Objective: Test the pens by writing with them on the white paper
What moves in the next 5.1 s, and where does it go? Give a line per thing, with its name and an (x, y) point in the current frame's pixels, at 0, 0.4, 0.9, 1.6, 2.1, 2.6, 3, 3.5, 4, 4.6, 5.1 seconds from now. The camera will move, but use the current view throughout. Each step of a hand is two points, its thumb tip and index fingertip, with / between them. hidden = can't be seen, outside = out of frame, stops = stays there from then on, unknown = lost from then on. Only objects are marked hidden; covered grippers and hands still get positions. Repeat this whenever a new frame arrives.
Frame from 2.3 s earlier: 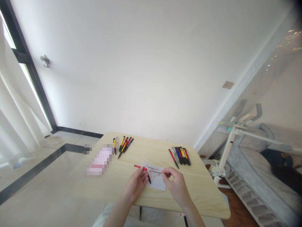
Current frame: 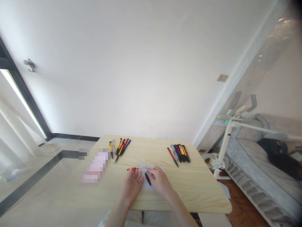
black pen grip tip: (148, 179) (148, 179) (148, 179) (148, 179) (148, 179) (148, 179) (148, 179) (148, 179) (144, 186) (161, 172) (164, 169)
left hand: (134, 169)/(135, 170) (136, 170)/(136, 171) (136, 170)/(138, 171) (139, 172)/(140, 171) (139, 172)/(140, 171) (139, 172)/(140, 171) (139, 172)/(139, 171) (140, 172)/(140, 172) (135, 170)/(135, 171) (137, 171)/(137, 171) (139, 172)/(139, 171)
right hand: (151, 175)/(146, 173) (150, 175)/(147, 176) (149, 176)/(148, 177) (156, 167)/(157, 169) (155, 168)/(156, 169) (155, 170)/(155, 171) (154, 171)/(154, 171) (150, 176)/(149, 175) (147, 188)/(146, 189) (162, 178)/(161, 178) (163, 176)/(162, 176)

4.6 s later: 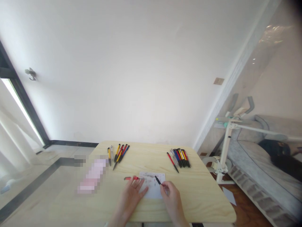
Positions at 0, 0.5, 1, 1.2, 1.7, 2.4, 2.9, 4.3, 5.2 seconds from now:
red pen: (132, 178) (135, 179) (136, 180) (135, 179) (134, 180) (135, 181) (135, 180) (135, 181) (137, 183)
black pen grip tip: (158, 180) (160, 177) (160, 178) (160, 178) (161, 181) (162, 185) (162, 187) (159, 191) (153, 190)
left hand: (135, 179)/(135, 179) (138, 180)/(138, 179) (139, 181)/(140, 180) (138, 181)/(139, 180) (137, 181)/(138, 181) (139, 182)/(139, 180) (139, 182)/(139, 179) (140, 183)/(140, 180) (142, 185)/(143, 182)
right hand: (161, 186)/(160, 186) (162, 184)/(162, 183) (162, 184)/(161, 184) (162, 184)/(162, 184) (163, 185)/(163, 185) (164, 186)/(163, 183) (165, 186)/(164, 181) (165, 187)/(162, 183) (156, 189)/(154, 184)

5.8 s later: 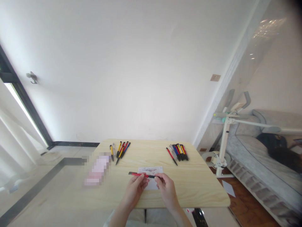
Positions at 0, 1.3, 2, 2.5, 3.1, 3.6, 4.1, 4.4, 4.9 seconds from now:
left hand: (144, 175)/(145, 174) (144, 175)/(145, 185) (143, 174)/(145, 184) (144, 175)/(146, 185) stops
right hand: (157, 177)/(155, 177) (155, 175)/(154, 189) (154, 182)/(152, 179) (156, 178)/(155, 184) (158, 181)/(157, 185) (155, 183)/(154, 183) stops

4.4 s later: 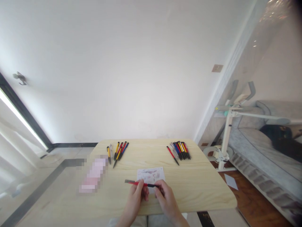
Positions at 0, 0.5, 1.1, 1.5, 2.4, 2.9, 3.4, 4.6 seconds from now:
red pen: (136, 183) (137, 183) (136, 184) (137, 184) (137, 184) (138, 184) (145, 182) (172, 172)
black pen grip tip: (151, 185) (152, 186) (152, 186) (151, 188) (152, 186) (152, 189) (156, 187) (162, 171)
left hand: (144, 180)/(146, 192) (145, 180)/(147, 193) (144, 181)/(146, 193) (144, 181)/(146, 193) (144, 181)/(147, 193) (145, 182)/(147, 193) (136, 178)/(136, 171) (144, 188)/(146, 176)
right hand: (155, 188)/(155, 190) (155, 189)/(153, 190) (155, 189)/(153, 191) (155, 189)/(154, 197) (155, 188)/(153, 191) (156, 188)/(159, 198) (161, 187)/(163, 199) (157, 168)/(162, 172)

